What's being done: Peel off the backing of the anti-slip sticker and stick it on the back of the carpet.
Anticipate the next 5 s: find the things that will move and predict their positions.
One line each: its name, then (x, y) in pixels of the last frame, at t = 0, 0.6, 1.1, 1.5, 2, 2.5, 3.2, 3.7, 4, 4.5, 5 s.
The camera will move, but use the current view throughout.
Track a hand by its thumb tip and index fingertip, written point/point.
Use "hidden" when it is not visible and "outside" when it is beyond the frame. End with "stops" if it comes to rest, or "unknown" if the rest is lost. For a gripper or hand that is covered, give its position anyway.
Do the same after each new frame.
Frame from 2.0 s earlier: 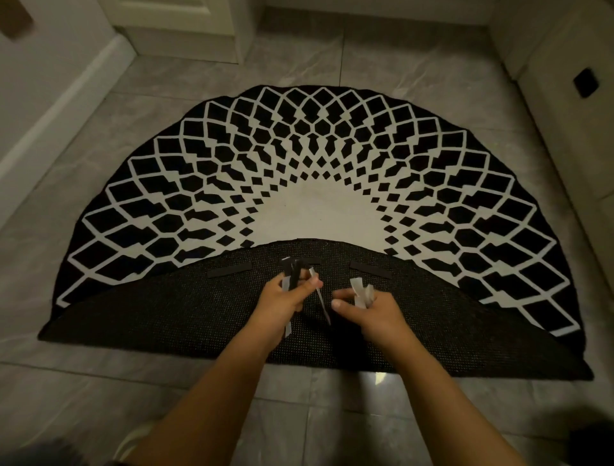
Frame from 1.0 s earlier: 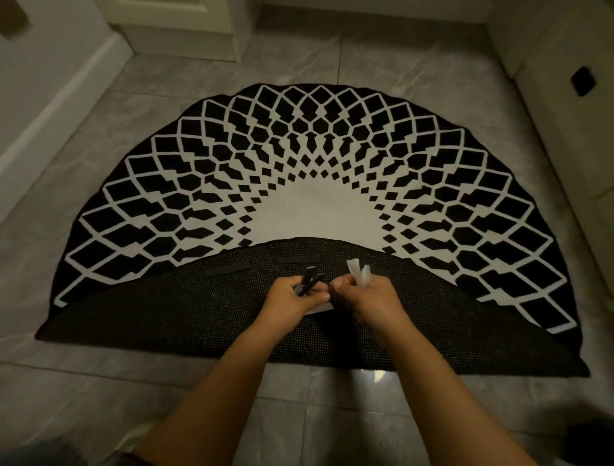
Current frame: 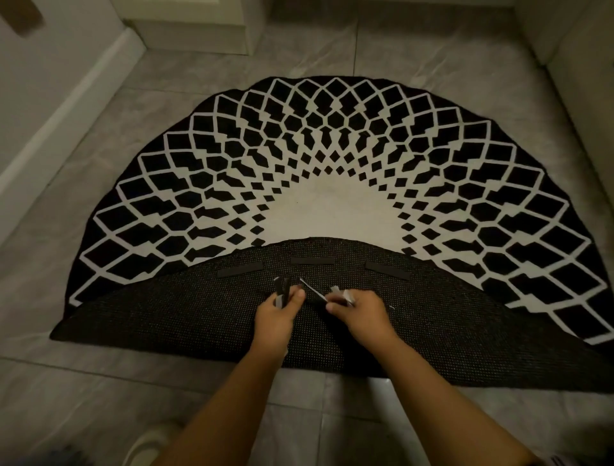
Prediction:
bunch of anti-slip sticker strips: (282, 292) (280, 294) (288, 328) (288, 330) (289, 332) (291, 315) (306, 297) (300, 294) (288, 292) (290, 301) (296, 304)
black anti-slip sticker strip: (315, 291) (305, 288) (309, 293) (310, 295) (313, 301) (324, 304) (336, 315) (335, 304) (330, 301) (329, 298) (328, 316)
bunch of white backing papers: (343, 296) (345, 295) (341, 294) (341, 292) (341, 294) (350, 275) (347, 275) (346, 273) (355, 271) (387, 270) (414, 282)
left hand: (301, 291)/(303, 287) (300, 285)/(305, 287) (306, 286)/(314, 293) (309, 290)/(314, 297) (316, 292)/(317, 301) (325, 299)/(331, 307) (334, 303)/(326, 308) (327, 295)/(326, 302) (312, 290)/(315, 293) (312, 295)/(314, 298) (320, 298)/(328, 302)
right hand: (328, 306)/(323, 298) (323, 311)/(320, 298) (321, 312)/(313, 294) (321, 306)/(313, 292) (317, 311)/(309, 294) (333, 277)/(346, 296) (335, 283)/(332, 291) (333, 282)/(326, 291) (346, 275)/(342, 287) (375, 277)/(363, 276) (413, 277)/(402, 286)

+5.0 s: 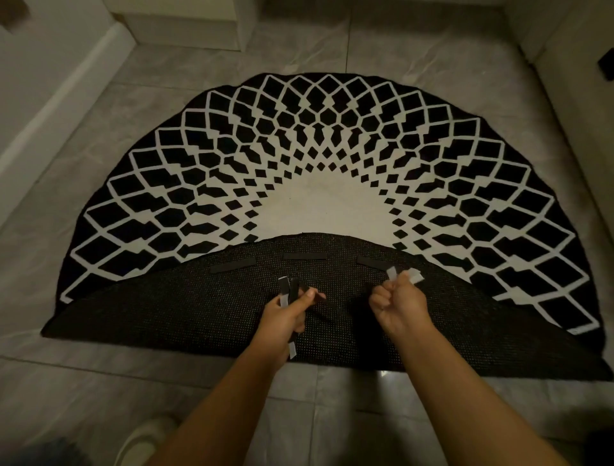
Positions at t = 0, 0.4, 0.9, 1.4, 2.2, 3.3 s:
bunch of anti-slip sticker strips: (288, 298) (299, 292) (304, 292) (298, 278) (406, 259) (421, 268)
black anti-slip sticker strip: (319, 309) (322, 302) (336, 299) (346, 286) (440, 288) (451, 295)
bunch of white backing papers: (404, 276) (363, 273) (364, 276) (401, 276) (491, 298) (492, 305)
left hand: (312, 292)/(320, 296) (324, 297)/(324, 291) (329, 303)/(328, 292) (320, 284)/(318, 287) (420, 273)/(420, 274) (426, 276)/(421, 282)
right hand: (403, 271)/(393, 280) (339, 280)/(342, 290) (342, 295)/(349, 292) (373, 286)/(378, 285) (465, 293)/(470, 303) (476, 309)/(477, 318)

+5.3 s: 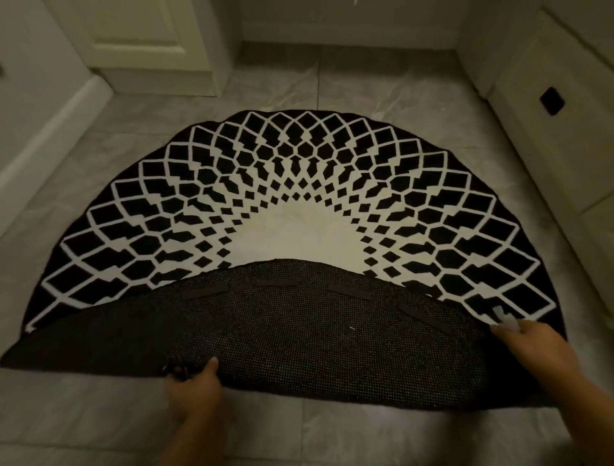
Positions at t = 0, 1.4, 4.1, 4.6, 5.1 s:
round black-and-white patterned carpet: (297, 252) (280, 232) hidden hidden hidden
bunch of anti-slip sticker strips: (178, 372) (239, 339) hidden hidden hidden
bunch of white backing papers: (507, 320) (435, 384) hidden hidden hidden
left hand: (211, 356)/(184, 368) (258, 341)/(245, 345) unknown
right hand: (494, 324)/(501, 341) (415, 394)/(408, 397) unknown

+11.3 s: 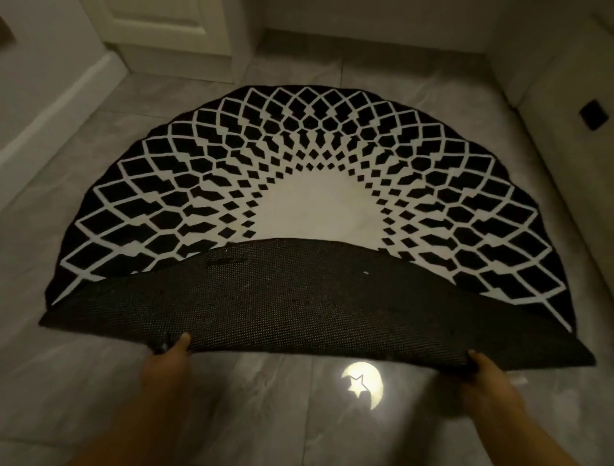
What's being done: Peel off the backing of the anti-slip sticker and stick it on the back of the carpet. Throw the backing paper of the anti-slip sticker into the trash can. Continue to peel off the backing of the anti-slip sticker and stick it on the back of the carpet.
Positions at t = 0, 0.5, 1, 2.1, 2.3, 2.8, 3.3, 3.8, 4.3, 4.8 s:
bunch of anti-slip sticker strips: hidden hidden hidden outside outside outside outside (386, 323) (283, 374) (257, 381)
black anti-slip sticker strip: hidden hidden hidden hidden hidden hidden hidden hidden (307, 353) (313, 371)

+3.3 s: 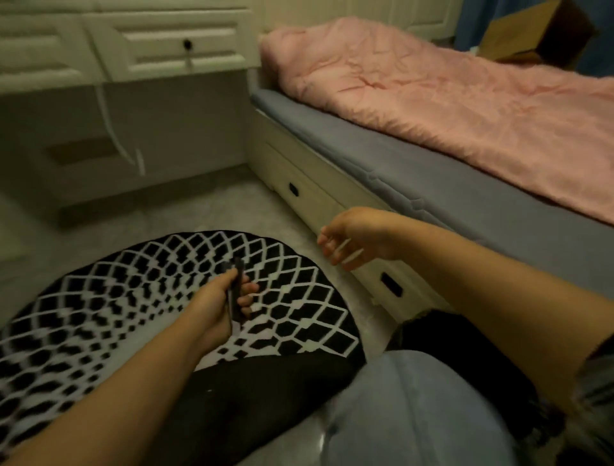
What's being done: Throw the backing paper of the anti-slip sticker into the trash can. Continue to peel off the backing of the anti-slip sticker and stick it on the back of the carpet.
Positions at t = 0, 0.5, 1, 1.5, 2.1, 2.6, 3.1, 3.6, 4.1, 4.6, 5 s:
bunch of anti-slip sticker strips: (234, 293) (113, 396) outside outside outside outside outside stops
black anti-slip sticker strip: hidden hidden (124, 441) (150, 451) outside outside (138, 463) (140, 462) outside stops
left hand: (237, 271)/(254, 278) (115, 369)/(132, 363) (120, 439)/(134, 435) outside/(114, 465) outside (129, 465)/(147, 464) outside outside (128, 465)/(144, 461) outside/(140, 463) (126, 465)/(142, 460)
right hand: (324, 231)/(320, 246) (109, 358)/(122, 366) (130, 421)/(124, 435) (167, 424)/(159, 430) (143, 436)/(134, 432) (138, 440)/(135, 436) (136, 442)/(144, 446) (143, 442)/(139, 449) (144, 432)/(142, 447) (142, 439)/(143, 450) (140, 441)/(137, 455)

